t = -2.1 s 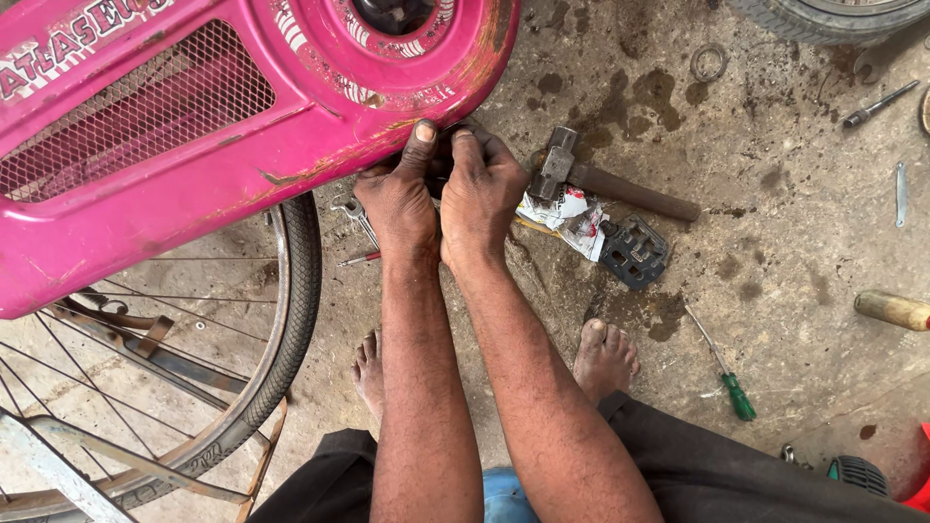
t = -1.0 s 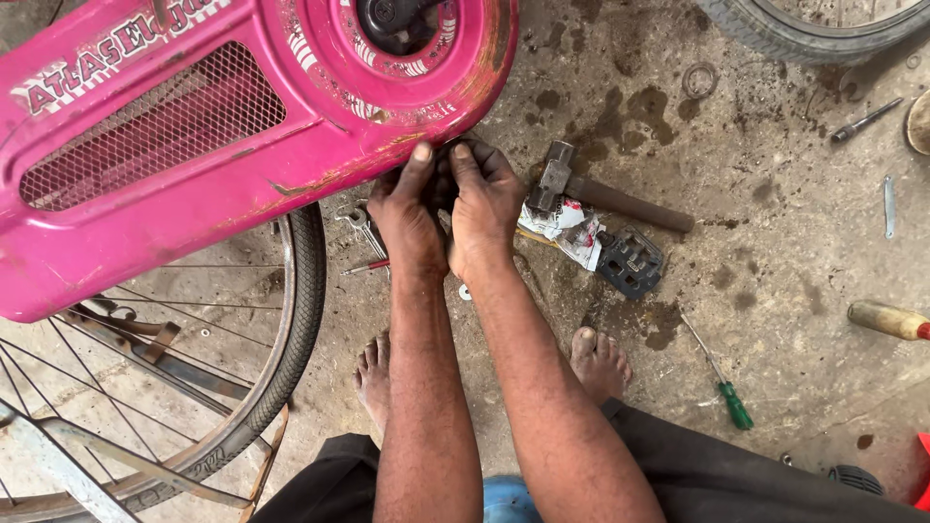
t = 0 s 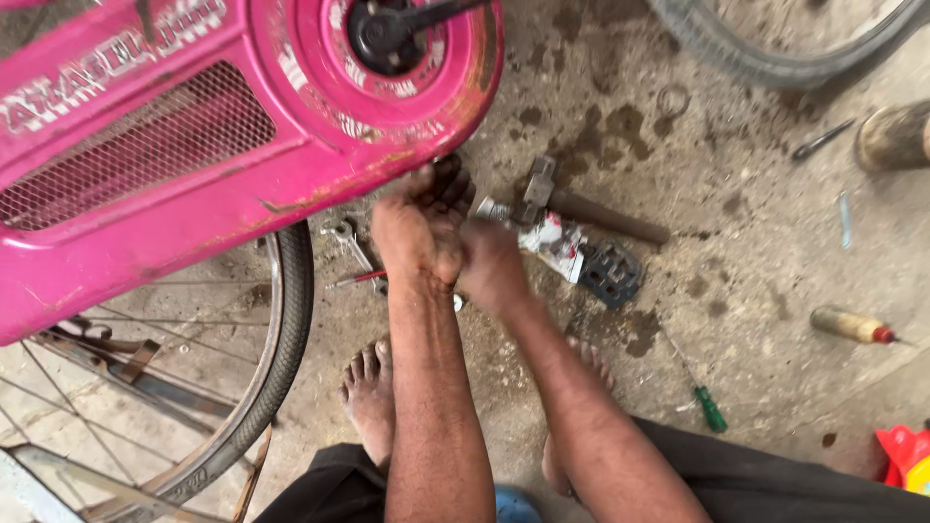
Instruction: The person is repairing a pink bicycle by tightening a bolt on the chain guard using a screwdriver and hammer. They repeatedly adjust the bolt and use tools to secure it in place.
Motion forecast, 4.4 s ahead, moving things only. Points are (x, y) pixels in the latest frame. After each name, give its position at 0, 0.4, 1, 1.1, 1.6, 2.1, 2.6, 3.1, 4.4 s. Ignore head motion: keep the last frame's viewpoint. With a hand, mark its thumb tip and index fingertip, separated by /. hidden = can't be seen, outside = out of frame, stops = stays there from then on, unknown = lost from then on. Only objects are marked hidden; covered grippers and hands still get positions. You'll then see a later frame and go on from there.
red-handled screwdriver: (368, 276) (384, 275) (554, 317) (541, 303) (549, 281) (573, 307) outside outside (536, 340)
small bolt with metal washer: hidden hidden hidden hidden hidden (547, 172) (632, 180) (664, 228) (462, 162)
left hand: (426, 174)/(440, 164) (443, 159)/(451, 151) (443, 145)/(457, 132) (442, 147)/(455, 136) (440, 159)/(453, 147) (542, 161)/(570, 162) (608, 165)/(608, 176) (657, 252)/(668, 219) (464, 151)/(416, 114)
right hand: (450, 242)/(463, 222) (478, 265)/(475, 245) (582, 322)/(589, 283) (571, 312)/(577, 276) (574, 303)/(587, 269) (586, 307)/(595, 269) (704, 361)/(755, 319) (689, 355)/(722, 314) (543, 322)/(570, 289)

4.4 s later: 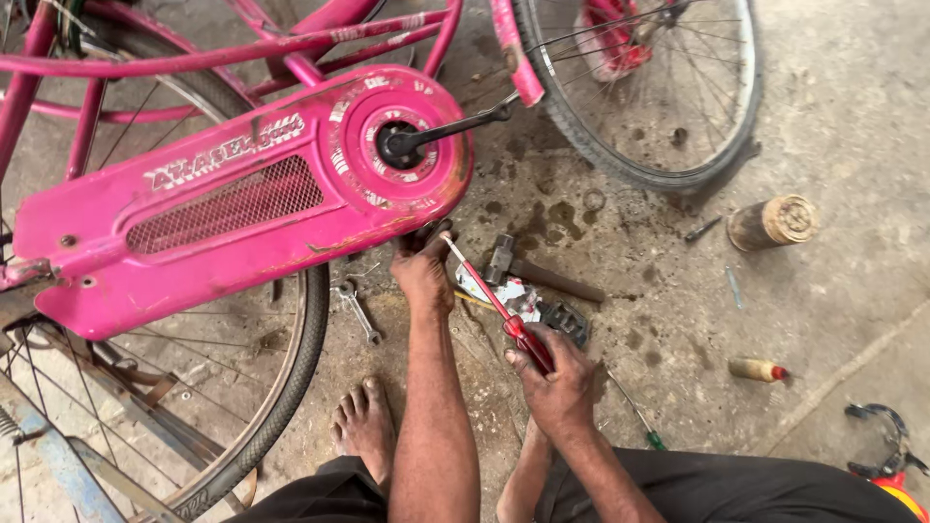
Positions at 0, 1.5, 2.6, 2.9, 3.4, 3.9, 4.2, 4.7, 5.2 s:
red-handled screwdriver: (501, 309) (494, 300) (494, 297) (494, 301) (499, 305) (505, 324) (504, 349) (505, 364) (505, 364)
small bolt with metal washer: (445, 232) (441, 228) (440, 227) (440, 226) (439, 230) (447, 237) (480, 284) (462, 282) (445, 279)
left hand: (446, 224)/(412, 200) (443, 217)/(425, 209) (442, 218)/(429, 211) (442, 221)/(431, 210) (448, 226)/(432, 205) (416, 235)/(423, 219) (433, 253)/(474, 252) (481, 267)/(483, 250) (443, 274)/(439, 257)
right hand: (510, 352)/(529, 325) (509, 345)/(522, 322) (511, 331)/(516, 313) (526, 326)/(523, 323) (522, 322)/(510, 313) (518, 357)/(524, 333) (521, 336)/(525, 316) (555, 333)/(557, 322) (542, 339)/(551, 316)

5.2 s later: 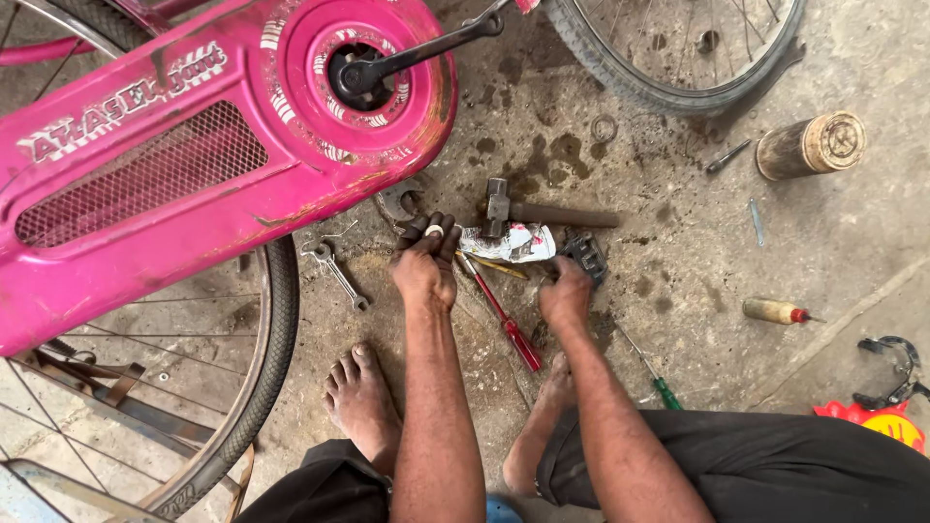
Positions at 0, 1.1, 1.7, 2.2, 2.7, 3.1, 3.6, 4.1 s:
white and red crumpled wrapper: (510, 243) (502, 180) (360, 218) (360, 218) (360, 218) (360, 218) (360, 218) hidden
black bicycle pedal: (584, 259) (628, 212) (619, 218) stops
small bolt with metal washer: (434, 232) hidden hidden (447, 230) (476, 220) (458, 211) (433, 198) (407, 185)
left hand: (431, 227)/(426, 208) (445, 215)/(442, 209) (408, 234)/(400, 220) (435, 227)/(436, 211) (468, 215)/(461, 195) (496, 218)/(491, 191) (356, 191)/(353, 172) (374, 168)/(360, 159)
right hand: (544, 286)/(553, 260) (593, 221)/(597, 208) (520, 240)/(520, 227) (517, 237)/(523, 230) (481, 227)/(481, 219) (507, 231)/(511, 218) (441, 233)/(447, 226) (416, 188)/(412, 179)

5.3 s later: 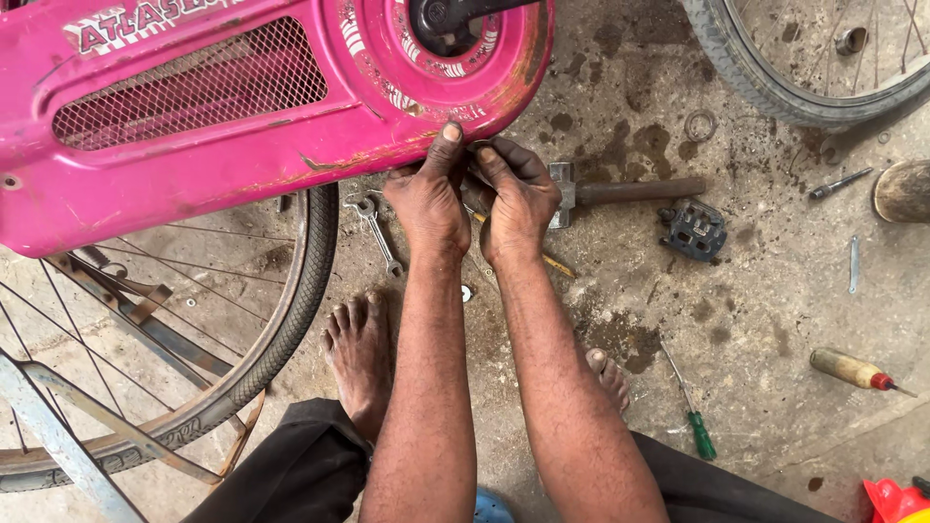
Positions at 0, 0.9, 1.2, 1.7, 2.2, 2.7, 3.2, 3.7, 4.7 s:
small bolt with metal washer: hidden hidden hidden hidden hidden hidden hidden (499, 161) (702, 194)
left hand: (449, 130)/(434, 119) (459, 136)/(451, 131) (460, 134)/(452, 129) (463, 132)/(457, 132) (461, 133)/(455, 133) (462, 136)/(447, 126) (458, 137)/(442, 126) (454, 138)/(437, 123) (579, 120)/(512, 66)
right hand: (488, 152)/(495, 143) (492, 151)/(480, 151) (494, 152)/(482, 150) (494, 149)/(478, 147) (492, 155)/(481, 151) (493, 154)/(488, 134) (479, 156)/(481, 140) (499, 168)/(505, 159) (685, 202)/(693, 179)

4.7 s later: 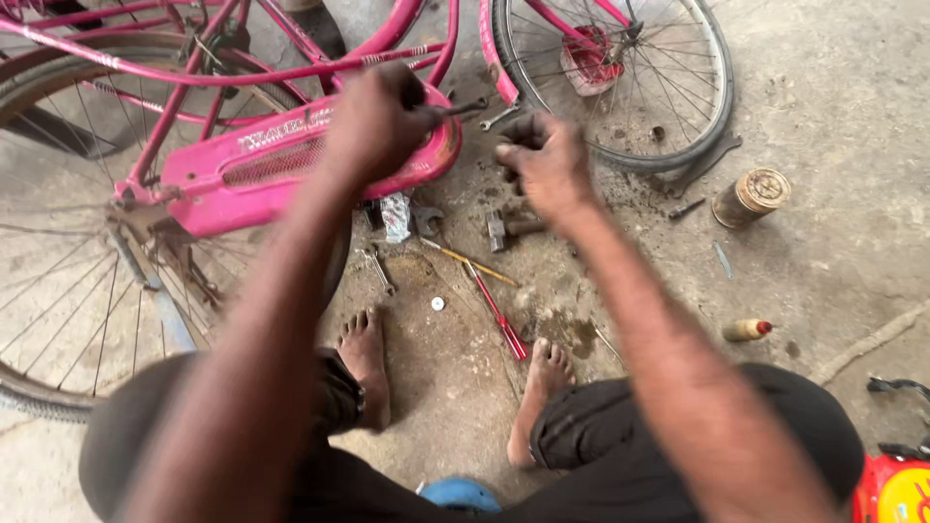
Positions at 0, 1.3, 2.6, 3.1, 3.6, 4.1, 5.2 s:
small bolt with metal washer: (503, 145) (486, 175) (463, 183) (463, 185) (447, 190) (433, 164) hidden
left hand: (436, 114)/(413, 104) (482, 169)/(482, 171) (456, 185)/(457, 178) (456, 187)/(458, 180) (443, 189)/(442, 183) (423, 170)/(425, 166) (404, 216)/(408, 222)
right hand: (497, 149)/(497, 140) (494, 180)/(487, 158) (578, 236)/(574, 220) (580, 263)/(576, 260) (537, 214)/(536, 202) (520, 156)/(518, 151) (427, 192)/(429, 184)

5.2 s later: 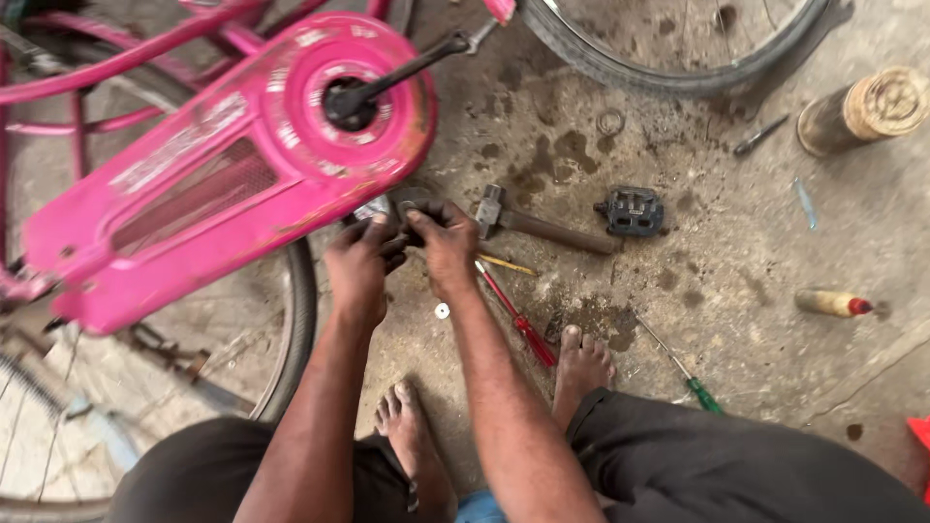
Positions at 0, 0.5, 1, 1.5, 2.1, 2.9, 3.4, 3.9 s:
left hand: (379, 217)/(387, 218) (363, 190)/(365, 184) (372, 194)/(372, 186) (374, 200)/(375, 195) (380, 201)/(379, 196) (384, 196)/(383, 194) stops
right hand: (400, 196)/(402, 184) (399, 195)/(401, 184) (408, 204)/(411, 193) (413, 205)/(418, 201) (415, 207)/(413, 204) (413, 200)/(411, 199) (420, 203)/(415, 206) (416, 203)/(420, 199)

